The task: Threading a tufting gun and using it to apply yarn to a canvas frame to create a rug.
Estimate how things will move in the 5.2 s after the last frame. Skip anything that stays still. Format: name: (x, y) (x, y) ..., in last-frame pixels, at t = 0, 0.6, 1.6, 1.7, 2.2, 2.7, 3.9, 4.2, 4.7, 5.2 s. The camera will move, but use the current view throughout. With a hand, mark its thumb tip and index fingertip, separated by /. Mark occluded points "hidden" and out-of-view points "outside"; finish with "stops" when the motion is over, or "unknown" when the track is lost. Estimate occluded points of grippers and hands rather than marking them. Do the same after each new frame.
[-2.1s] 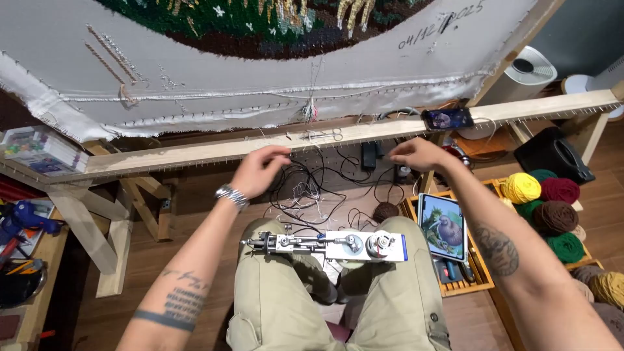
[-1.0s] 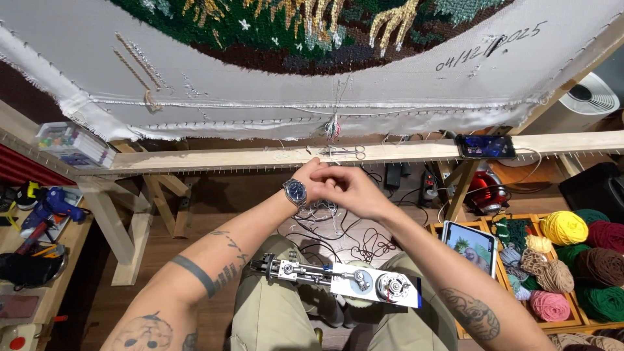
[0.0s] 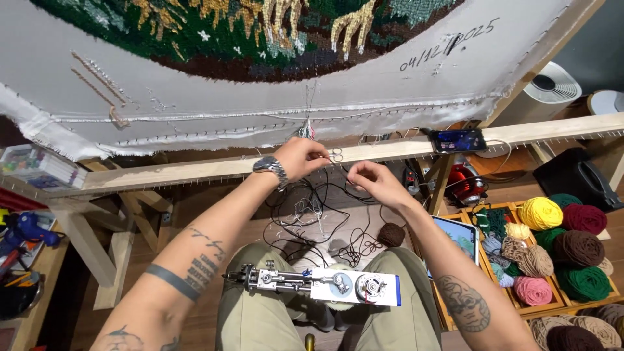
wire threader with yarn tassel: (308, 122) (314, 90) hidden hidden (314, 206) (318, 222) (348, 215) (350, 206) (348, 200) (346, 191)
dark brown yarn strand: (343, 171) (368, 165) (351, 155) (346, 156) (324, 160) (327, 164) (339, 167) (338, 167) (339, 165) (346, 165)
left hand: (329, 163)/(331, 160) (339, 116)/(339, 115) (327, 88)/(325, 86) (326, 99)/(324, 96) (321, 147)/(325, 138) (322, 145)/(325, 140) (313, 145)/(316, 145) (310, 142)/(315, 143) (310, 138)/(311, 138) (296, 130)/(297, 130)
right hand: (351, 177)/(349, 175) (361, 138)/(359, 139) (354, 159)/(357, 148) (350, 159)/(353, 149) (320, 163)/(321, 154) (328, 163)/(325, 159) (333, 167)/(330, 159) (331, 166)/(325, 161) (332, 163)/(327, 156) (335, 159)/(336, 153)

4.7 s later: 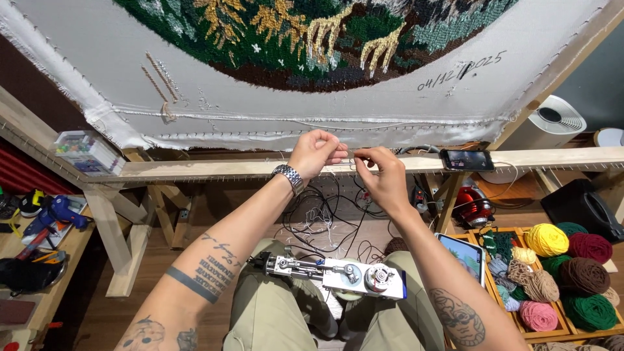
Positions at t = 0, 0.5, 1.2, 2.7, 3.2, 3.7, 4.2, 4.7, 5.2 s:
wire threader with yarn tassel: (366, 197) (364, 189) (356, 183) (315, 203) (319, 212) (327, 213) (339, 205) (354, 204) (344, 211)
dark brown yarn strand: (363, 161) (369, 161) (362, 168) (348, 150) (350, 153) (353, 152) (350, 151) (344, 154) (335, 164)
left hand: (338, 138)/(338, 139) (326, 130)/(326, 131) (325, 129)/(325, 130) (344, 158)/(347, 145) (346, 158)/(350, 153) (349, 157)/(356, 142) (349, 152)/(352, 138) (341, 142)/(341, 141) (333, 139)/(332, 137)
right hand: (356, 160)/(352, 153) (360, 155)/(361, 150) (350, 163)/(348, 158) (351, 151)/(347, 145) (354, 151)/(350, 148) (356, 150)/(353, 148) (352, 151)/(352, 145) (344, 154)/(340, 146) (339, 158)/(336, 151)

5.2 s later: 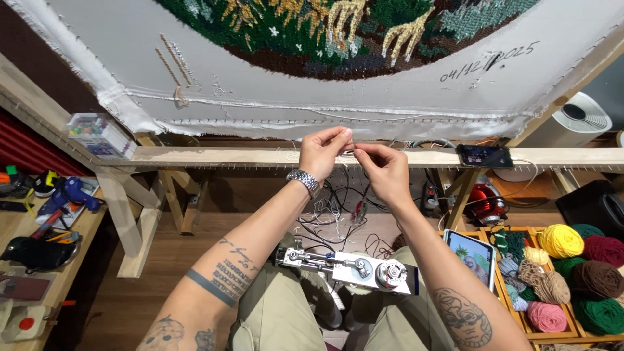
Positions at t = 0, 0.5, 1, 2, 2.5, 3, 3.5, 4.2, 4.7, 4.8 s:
wire threader with yarn tassel: (358, 205) (313, 203) hidden hidden hidden hidden hidden hidden hidden hidden
dark brown yarn strand: (351, 156) (345, 165) (331, 200) (298, 252) (297, 252) (297, 251) (305, 243) (300, 254) (294, 251) (293, 250)
left hand: (351, 130)/(348, 127) (319, 135)/(321, 138) (327, 190)/(331, 186) (287, 251)/(291, 243) (288, 258)/(293, 244) (288, 258)/(293, 245) (298, 240)/(303, 240) (286, 261)/(294, 237) (290, 261)/(294, 245) (287, 255)/(291, 249)
right hand: (356, 150)/(353, 142) (357, 153)/(359, 142) (324, 193)/(323, 179) (311, 255)/(312, 262) (308, 254)/(312, 260) (304, 256)/(313, 262) (305, 245)/(308, 249) (310, 255)/(308, 256) (296, 262)/(294, 248) (293, 265)/(291, 246)

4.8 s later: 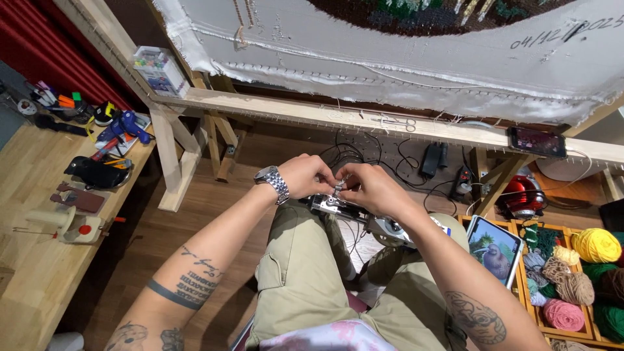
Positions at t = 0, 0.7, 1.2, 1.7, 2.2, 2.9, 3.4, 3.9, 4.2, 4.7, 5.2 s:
wire threader with yarn tassel: hidden (240, 237) (254, 231) (265, 225) (266, 225) (255, 225) (257, 204) (253, 217) (250, 207) (255, 213) (253, 211)
dark brown yarn strand: (337, 186) (356, 160) (366, 145) (320, 183) (301, 187) (298, 179) (287, 178) stops
left hand: (330, 191)/(334, 187) (279, 201)/(290, 192) (290, 203)/(291, 197) (288, 202)/(290, 194) (289, 202)/(291, 193) (271, 201)/(274, 194) (281, 183)/(285, 174) (281, 185)/(286, 177) (281, 185)/(285, 177) stops
right hand: (338, 197)/(337, 181) (362, 113)/(359, 116) (363, 97)/(362, 99) (307, 172)/(305, 169) (298, 186)/(298, 188) (300, 177)/(299, 179) (290, 177)/(284, 174) (289, 179)/(283, 175) (290, 176)/(284, 174) (289, 179)/(284, 181) (288, 177)/(288, 182)

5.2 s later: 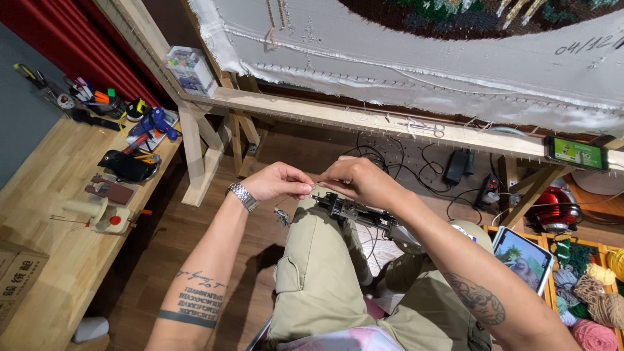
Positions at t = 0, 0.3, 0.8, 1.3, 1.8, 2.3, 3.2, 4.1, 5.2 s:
wire threader with yarn tassel: (282, 214) (280, 212) (286, 213) (287, 215) (271, 227) (289, 216) (290, 216) (291, 218) hidden
dark brown yarn strand: (317, 184) (320, 184) (324, 179) (342, 172) (342, 176) (338, 177) (336, 186) (329, 190) (335, 182)
left hand: (309, 191)/(314, 186) (313, 189)/(318, 184) (317, 187)/(320, 178) (312, 187)/(317, 178) (298, 209)/(301, 201) (308, 206)/(311, 198) (314, 204)/(316, 191) (314, 206)/(317, 193) (330, 189)/(334, 175)
right hand: (321, 183)/(320, 187) (324, 183)/(321, 184) (327, 184)/(323, 171) (341, 159)/(336, 160) (349, 161)/(339, 159) (342, 168)/(333, 167) (333, 178)/(345, 192) (328, 185)/(335, 195) (340, 182)/(333, 186)

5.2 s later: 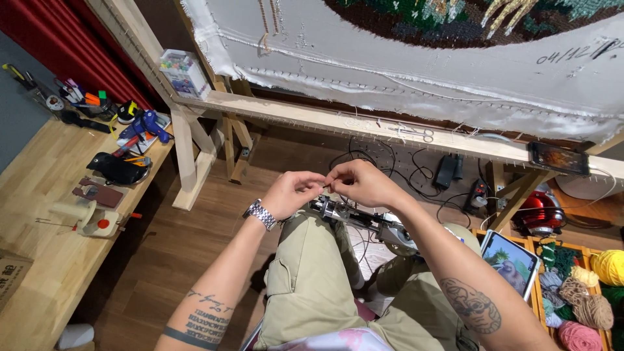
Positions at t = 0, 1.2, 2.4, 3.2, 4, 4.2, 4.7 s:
wire threader with yarn tassel: hidden hidden (290, 216) (303, 205) (265, 217) (237, 238) (303, 174)
dark brown yarn strand: (327, 184) (325, 184) (317, 195) (311, 199) (309, 197) (298, 208) (324, 162)
left hand: (322, 191)/(326, 177) (320, 187)/(326, 183) (298, 198)/(303, 192) (304, 206)/(306, 200) (256, 219)/(258, 216) (247, 220)/(248, 216) (318, 156)/(320, 146)
right hand: (332, 185)/(325, 189) (331, 187)/(324, 180) (324, 193)/(320, 196) (317, 199)/(315, 201) (317, 192)/(315, 190) (314, 189)/(313, 181) (323, 148)/(319, 141)

